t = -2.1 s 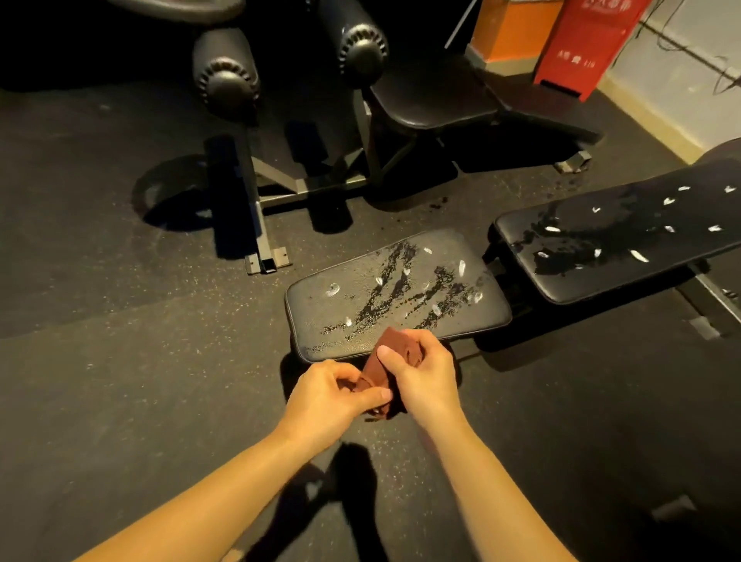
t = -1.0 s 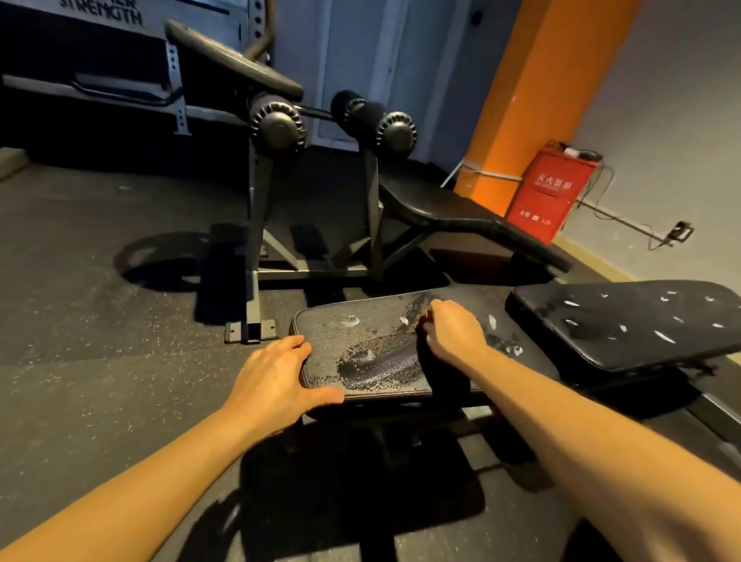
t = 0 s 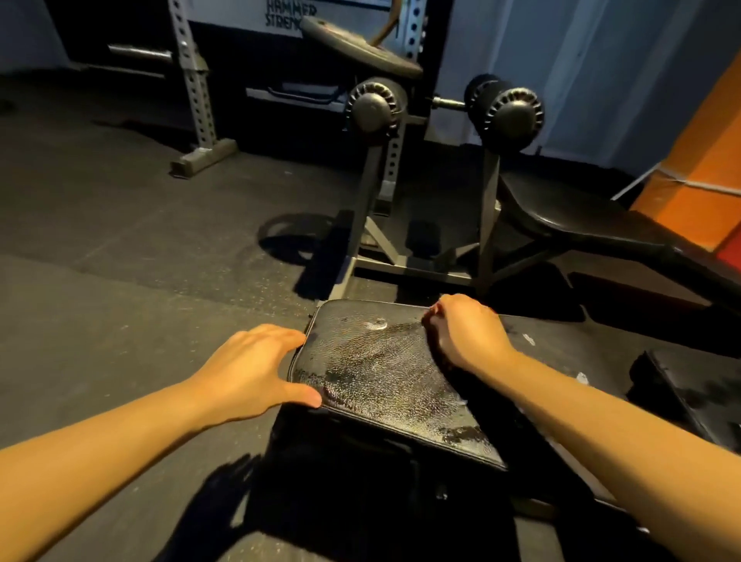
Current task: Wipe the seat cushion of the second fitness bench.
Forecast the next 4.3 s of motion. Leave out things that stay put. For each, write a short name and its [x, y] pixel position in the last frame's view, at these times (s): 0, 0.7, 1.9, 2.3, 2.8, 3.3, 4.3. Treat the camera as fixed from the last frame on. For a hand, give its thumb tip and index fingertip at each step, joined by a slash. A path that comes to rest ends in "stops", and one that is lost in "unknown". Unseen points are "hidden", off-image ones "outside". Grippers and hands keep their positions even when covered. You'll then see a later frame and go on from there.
reddish-brown cleaning cloth: [431, 316] [332, 334] hidden hidden hidden hidden hidden
left hand: [326, 401]/[311, 329] [330, 400]/[306, 337] [325, 396]/[304, 334] [324, 398]/[302, 343] [327, 396]/[310, 363] [338, 417]/[300, 387] [367, 428]/[312, 391]
right hand: [437, 317]/[439, 327] [324, 336]/[336, 343] [348, 309]/[354, 310] [336, 286]/[347, 290] [420, 303]/[426, 309] [453, 314]/[459, 321] [469, 309]/[473, 316]

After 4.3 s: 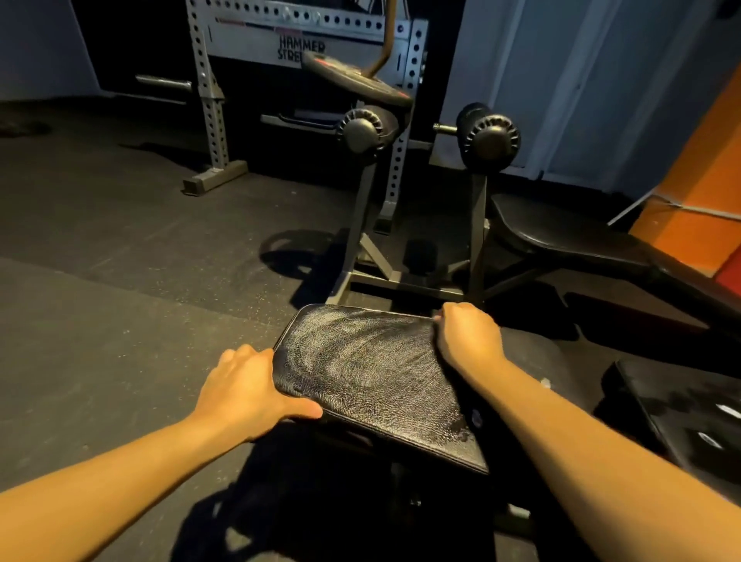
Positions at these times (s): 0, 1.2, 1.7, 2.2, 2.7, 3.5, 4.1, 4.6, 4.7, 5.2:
reddish-brown cleaning cloth: hidden [281, 341] [271, 348] [290, 379] [311, 342] [369, 350] [487, 376] [548, 390] [541, 386] [511, 365]
left hand: [328, 416]/[283, 384] [306, 399]/[286, 367] [304, 393]/[272, 361] [303, 396]/[268, 371] [303, 396]/[274, 361] [310, 403]/[278, 378] [364, 430]/[335, 345] [398, 450]/[387, 392] [401, 447]/[387, 392] [414, 447]/[395, 382]
right hand: [439, 315]/[443, 321] [282, 334]/[293, 338] [266, 346]/[275, 350] [282, 373]/[291, 376] [304, 340]/[315, 343] [364, 345]/[372, 357] [487, 373]/[497, 390] [549, 382]/[558, 399] [539, 378]/[539, 381] [529, 368]/[528, 368]

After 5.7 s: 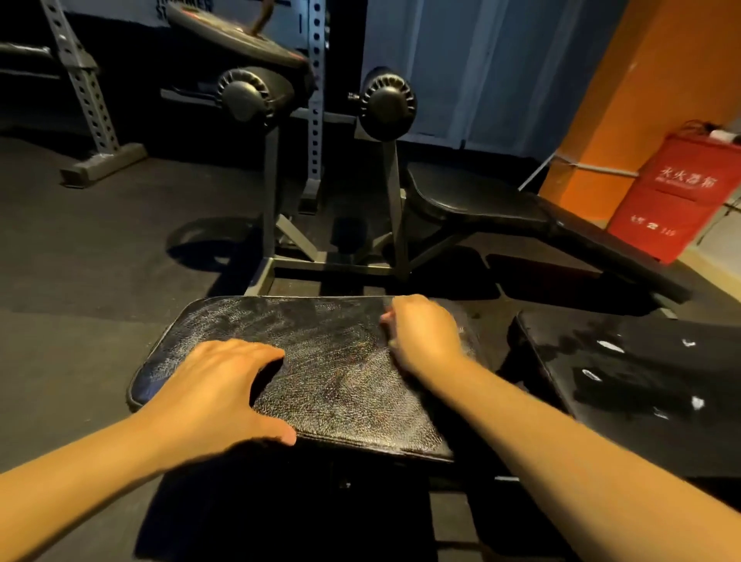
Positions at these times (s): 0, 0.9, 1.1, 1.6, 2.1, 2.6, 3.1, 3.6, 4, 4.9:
reddish-brown cleaning cloth: [389, 321] [437, 299] [325, 340] [381, 333] [412, 337] hidden hidden hidden [430, 366] [336, 355]
left hand: [306, 440]/[291, 342] [295, 438]/[283, 342] [294, 438]/[282, 341] [302, 441]/[290, 340] [303, 435]/[292, 337] [304, 437]/[291, 342] [319, 445]/[310, 346] [322, 442]/[307, 347] [321, 437]/[308, 342] [321, 434]/[303, 344]
right hand: [392, 322]/[395, 322] [439, 297]/[444, 301] [324, 341]/[327, 346] [380, 331]/[390, 336] [406, 335]/[421, 341] [397, 302]/[406, 305] [457, 334]/[470, 337] [442, 300]/[453, 298] [424, 361]/[434, 365] [335, 351]/[337, 355]

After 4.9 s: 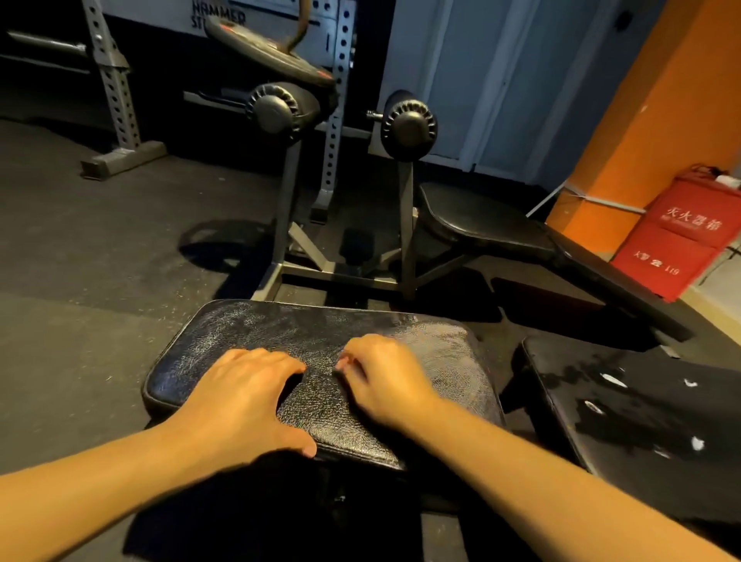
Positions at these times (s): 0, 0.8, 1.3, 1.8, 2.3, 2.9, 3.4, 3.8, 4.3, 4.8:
reddish-brown cleaning cloth: [346, 366] [424, 367] [418, 379] [430, 368] [427, 370] [423, 372] [402, 379] [425, 400] [390, 397] [422, 400]
left hand: [329, 443]/[315, 353] [330, 446]/[315, 360] [329, 448]/[315, 360] [331, 451]/[314, 365] [331, 450]/[313, 360] [330, 448]/[314, 362] [408, 362]/[409, 336] [422, 370]/[406, 360] [336, 358]/[344, 345] [313, 386]/[311, 371]
right hand: [345, 362]/[346, 366] [421, 366]/[427, 369] [410, 377]/[416, 380] [420, 366]/[428, 370] [464, 348]/[471, 351] [421, 331]/[417, 342] [426, 327]/[417, 338] [426, 333]/[424, 343] [347, 410]/[355, 366] [373, 431]/[369, 403]

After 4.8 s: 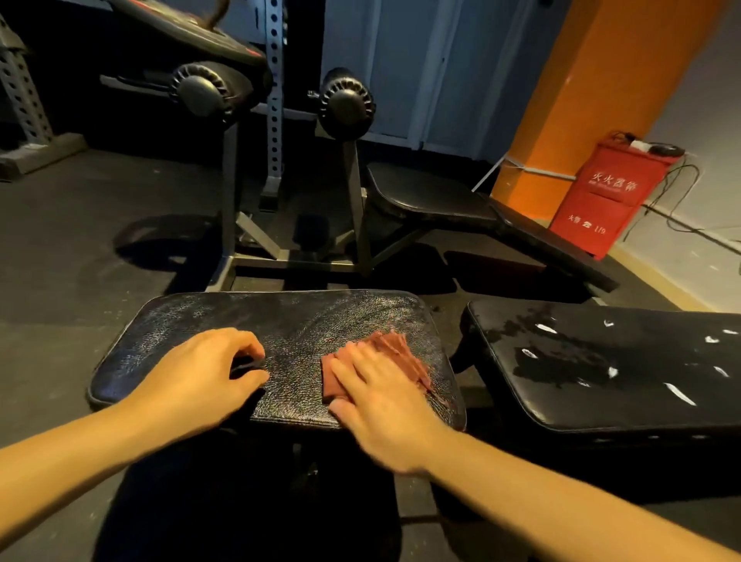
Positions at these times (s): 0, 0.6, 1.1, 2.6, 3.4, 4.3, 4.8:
reddish-brown cleaning cloth: [376, 366] [394, 310] [330, 303] [141, 319] [159, 331] [116, 377] [119, 346]
left hand: [269, 367]/[266, 353] [246, 369]/[242, 351] [249, 417]/[240, 345] [135, 404]/[107, 379] [81, 413]/[80, 399] [51, 417]/[91, 378] [48, 387]/[72, 376]
right hand: [331, 401]/[327, 377] [356, 322]/[360, 293] [317, 312]/[302, 290] [145, 339]/[94, 330] [139, 350]/[89, 333] [122, 425]/[73, 405] [114, 373]/[65, 365]

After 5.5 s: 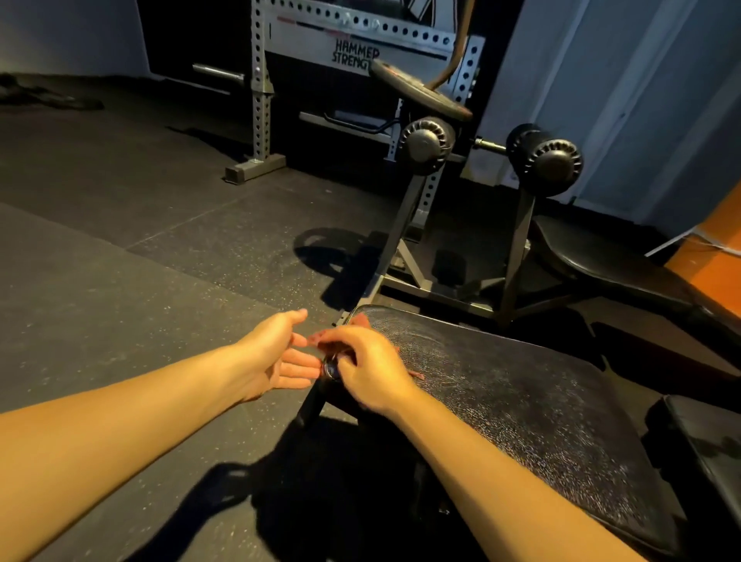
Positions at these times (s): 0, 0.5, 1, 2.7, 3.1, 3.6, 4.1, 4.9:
reddish-brown cleaning cloth: [357, 336] [409, 393] [396, 387] [404, 354] [400, 372] [401, 359] [352, 346] [374, 408]
left hand: [311, 315]/[314, 349] [374, 368]/[380, 352] [384, 353]/[386, 345] [380, 309]/[387, 306] [386, 338]/[392, 322] [369, 326]/[360, 310] [300, 372]/[314, 365] [312, 375]/[325, 366]
right hand: [348, 359]/[315, 339] [415, 375]/[399, 345] [416, 368]/[409, 357] [439, 342]/[433, 340] [428, 364]/[429, 324] [419, 339]/[423, 345] [352, 379]/[337, 352] [405, 434]/[380, 417]

